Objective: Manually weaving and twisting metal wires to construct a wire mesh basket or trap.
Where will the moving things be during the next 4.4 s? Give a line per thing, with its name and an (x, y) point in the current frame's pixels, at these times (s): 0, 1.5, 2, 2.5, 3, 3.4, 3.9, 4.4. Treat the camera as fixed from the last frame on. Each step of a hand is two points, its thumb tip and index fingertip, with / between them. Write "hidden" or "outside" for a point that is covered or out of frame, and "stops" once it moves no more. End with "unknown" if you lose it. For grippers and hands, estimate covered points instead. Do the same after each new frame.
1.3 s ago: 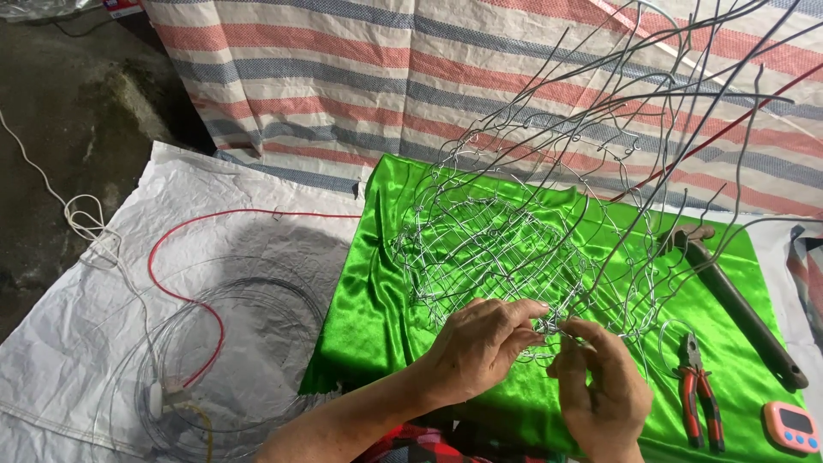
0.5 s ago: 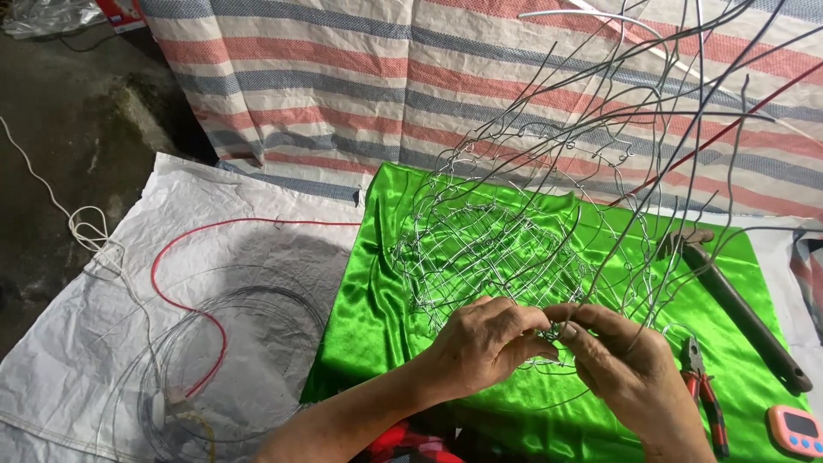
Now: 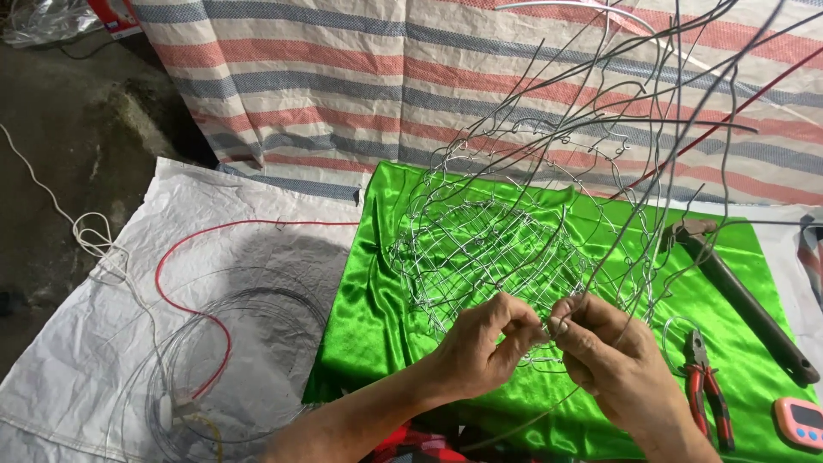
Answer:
left hand: (543, 336)/(530, 326) (537, 328)/(527, 319) (559, 383)/(531, 347) (528, 352)/(513, 339) (512, 313)/(513, 309) (493, 336)/(474, 336) (567, 344)/(555, 333) (540, 311)/(536, 304)
right hand: (561, 330)/(552, 323) (530, 390)/(537, 360) (545, 366)/(558, 335) (547, 348)/(543, 334) (547, 346)/(542, 338) (557, 369)/(548, 327) (551, 373)/(552, 350) (540, 360)/(544, 330)

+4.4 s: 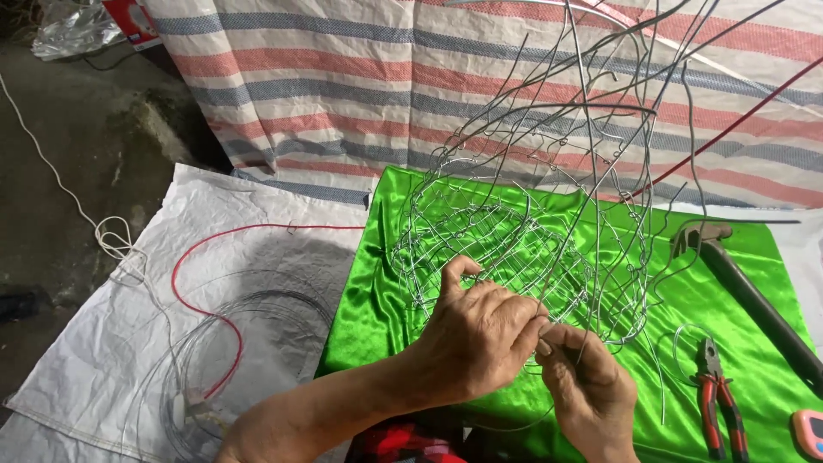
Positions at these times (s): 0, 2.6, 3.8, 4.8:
left hand: (541, 318)/(536, 310) (562, 335)/(542, 347) (516, 344)/(517, 337) (517, 331)/(512, 346)
right hand: (543, 365)/(547, 336) (565, 379)/(562, 380) (565, 376)/(561, 350) (549, 368)/(549, 347)

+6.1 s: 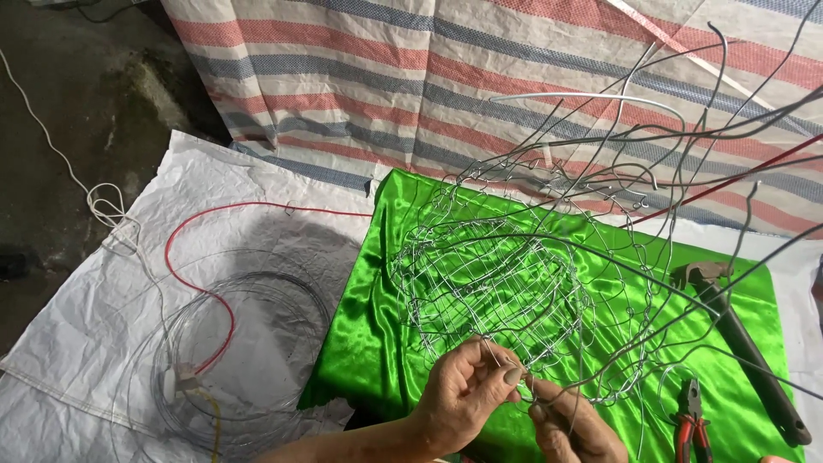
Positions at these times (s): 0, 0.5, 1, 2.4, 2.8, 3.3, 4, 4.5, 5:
left hand: (512, 380)/(513, 371) (506, 374)/(502, 353) (499, 362)/(500, 365) (504, 374)/(500, 373) (506, 358)/(511, 358) (480, 345)/(484, 347) (539, 407)/(534, 389) (520, 389)/(520, 376) (536, 393)/(527, 365)
right hand: (542, 423)/(543, 387) (542, 430)/(532, 391) (535, 418)/(532, 389) (528, 419)/(530, 391) (537, 424)/(535, 392) (527, 416)/(539, 407) (535, 413)/(541, 396) (535, 415)/(531, 401) (540, 410)/(538, 394)

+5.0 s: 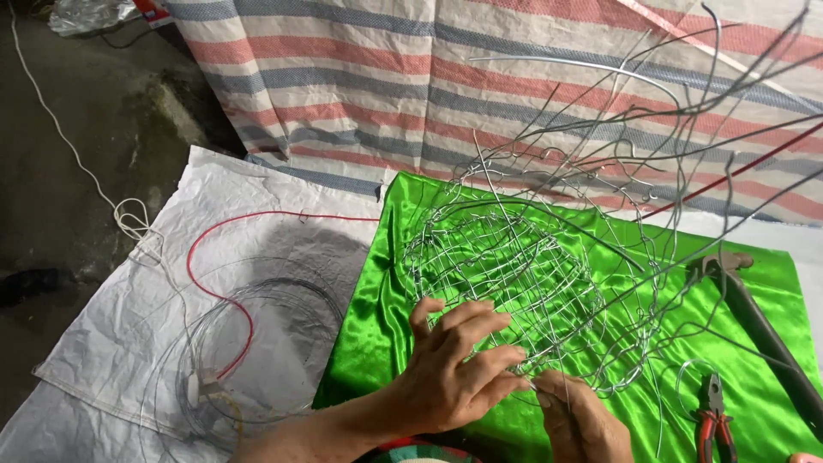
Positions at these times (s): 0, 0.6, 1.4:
left hand: (532, 381)/(520, 353) (522, 388)/(493, 358) (523, 375)/(503, 368)

